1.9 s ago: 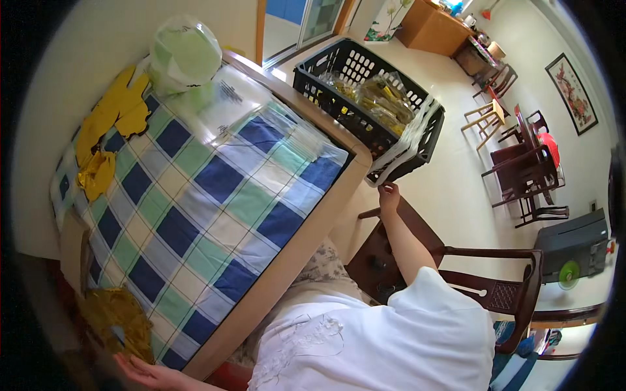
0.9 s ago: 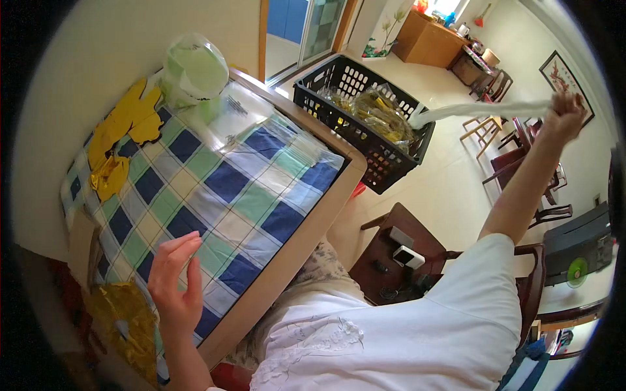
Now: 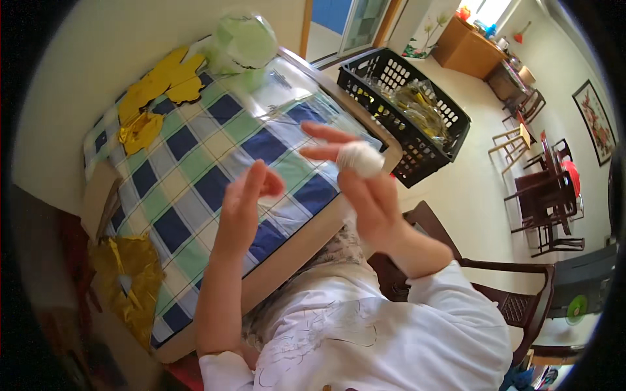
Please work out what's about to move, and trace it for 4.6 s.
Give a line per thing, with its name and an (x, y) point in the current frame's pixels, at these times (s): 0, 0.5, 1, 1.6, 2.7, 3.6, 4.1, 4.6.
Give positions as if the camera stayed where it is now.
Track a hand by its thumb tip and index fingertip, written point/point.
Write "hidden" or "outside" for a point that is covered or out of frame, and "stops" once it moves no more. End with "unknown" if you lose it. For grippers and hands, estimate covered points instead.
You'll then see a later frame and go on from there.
long bundle of white strings: (360, 159) (417, 168) (240, 302) (170, 294) (283, 195) (204, 225) stops
left hand: (272, 170)/(285, 190) (372, 230)/(392, 184) (108, 385)/(102, 381) (183, 298)/(172, 278) (181, 268)/(171, 251) (245, 210)/(245, 209) (150, 182)/(150, 169) (85, 243)/(82, 235)
right hand: (344, 175)/(305, 159) (469, 198)/(461, 178) unknown

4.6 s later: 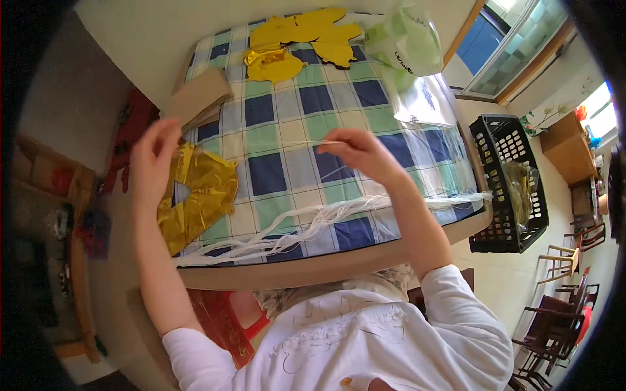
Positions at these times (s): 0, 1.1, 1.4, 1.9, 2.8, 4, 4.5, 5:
single white string: (298, 144) (289, 198) (305, 223) (317, 228) (298, 225) (339, 253) (333, 249) (337, 257)
left hand: (176, 133)/(176, 123) (234, 196)/(258, 203) (289, 190)/(302, 185) (315, 231)/(328, 238) (295, 239)/(310, 238) (333, 259)/(336, 261) (332, 261)/(336, 258) (337, 275)/(343, 273)
right hand: (325, 148)/(320, 157) (323, 202)/(315, 212) (325, 247)/(316, 244) (333, 233)/(328, 224) (324, 253)/(319, 245) (350, 276)/(344, 270) (348, 288)/(338, 283) (348, 280)/(343, 274)

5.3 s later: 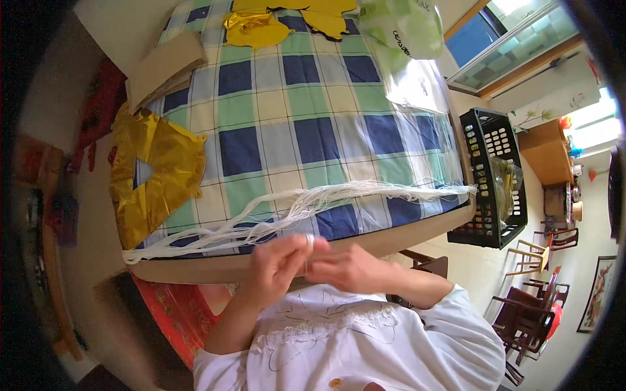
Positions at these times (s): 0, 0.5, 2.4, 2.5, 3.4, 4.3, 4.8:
single white string: (310, 242) (308, 246) (317, 239) (317, 239) (324, 258) (347, 209) (358, 186)
left hand: (315, 252)/(320, 253) (312, 264)/(322, 264) (309, 234)/(306, 245) (309, 234)/(307, 244) (312, 223)/(315, 218) (335, 219)/(335, 213) (349, 212)/(352, 207)
right hand: (322, 280)/(313, 274) (324, 271)/(319, 263) (319, 254)/(321, 242) (320, 253)/(321, 241) (339, 245)/(335, 241) (354, 203)/(354, 200) (366, 182)/(365, 172)

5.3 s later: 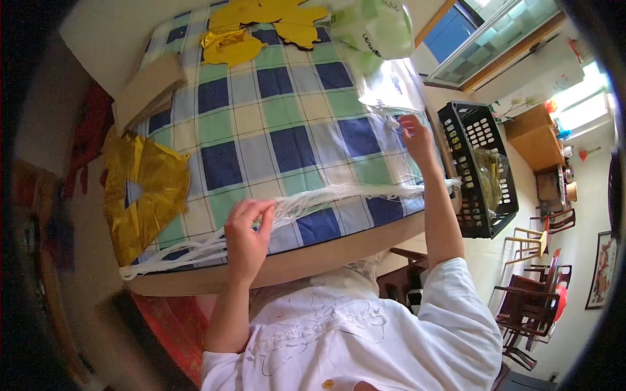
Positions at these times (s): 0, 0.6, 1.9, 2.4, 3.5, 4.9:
single white string: hidden hidden (306, 245) (269, 245) (300, 284) (295, 263)
left hand: (272, 209)/(273, 204) (301, 206)/(300, 199) (294, 254)/(301, 257) (261, 246)/(265, 243) (286, 284)/(296, 290) (277, 263)/(290, 264)
right hand: (404, 129)/(403, 120) (364, 174)/(366, 168) (312, 245)/(305, 234) (299, 266)/(295, 254) (306, 277)/(299, 271) (305, 243)/(304, 234)

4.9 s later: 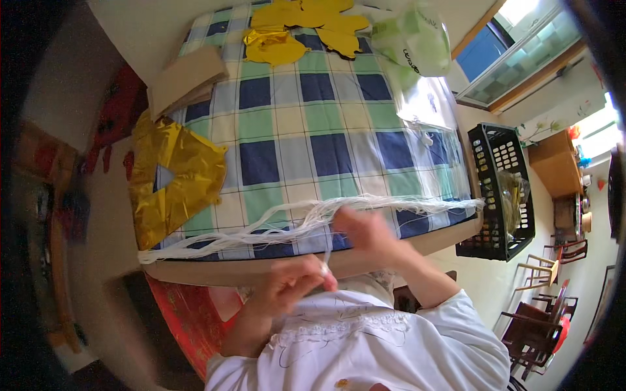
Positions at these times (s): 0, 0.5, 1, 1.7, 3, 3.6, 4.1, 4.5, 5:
single white string: (325, 266) (318, 242) (321, 264) (326, 243) (320, 255) (328, 238) (326, 243) (326, 239) (329, 224)
left hand: (309, 264)/(320, 267) (314, 245)/(316, 241) (317, 266)/(323, 261) (317, 254)/(320, 250) (297, 233)/(308, 230) (320, 243)/(322, 236) (322, 240)/(321, 235) (322, 238)/(321, 236) (322, 231)/(320, 226)
right hand: (335, 248)/(336, 239) (331, 263)/(334, 254) (334, 257)/(337, 252) (333, 267)/(335, 256) (338, 258)/(338, 252) (355, 241)/(354, 236) (338, 255)/(334, 248) (338, 246)/(336, 240) (337, 233)/(339, 228)

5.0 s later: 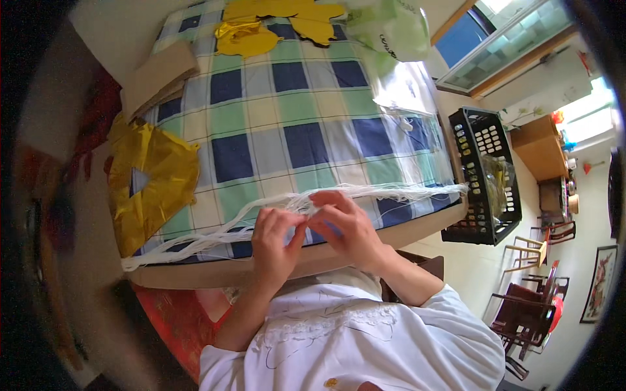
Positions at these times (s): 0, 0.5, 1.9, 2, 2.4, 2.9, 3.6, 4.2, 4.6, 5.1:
single white string: (307, 217) (392, 126) (398, 129) stops
single white string: hidden hidden (309, 265) (306, 266) (317, 262) (325, 264) (253, 252) (269, 231) (325, 260) (313, 275)
left hand: (302, 224)/(299, 219) (299, 225)/(301, 221) (295, 282)/(299, 288) (292, 291)/(300, 296) (311, 261)/(314, 257) (313, 275)/(316, 269) (256, 265)/(262, 263) (263, 223)/(265, 220) (324, 290)/(324, 287) (317, 281)/(322, 277)
right hand: (316, 225)/(318, 220) (392, 125)/(395, 119) (325, 226)/(319, 221) (322, 230)/(315, 224) (319, 260)/(313, 248) (327, 256)/(324, 244) (326, 250)/(310, 238) (327, 280)/(311, 275) (327, 269)/(314, 257) (320, 270)/(311, 265)

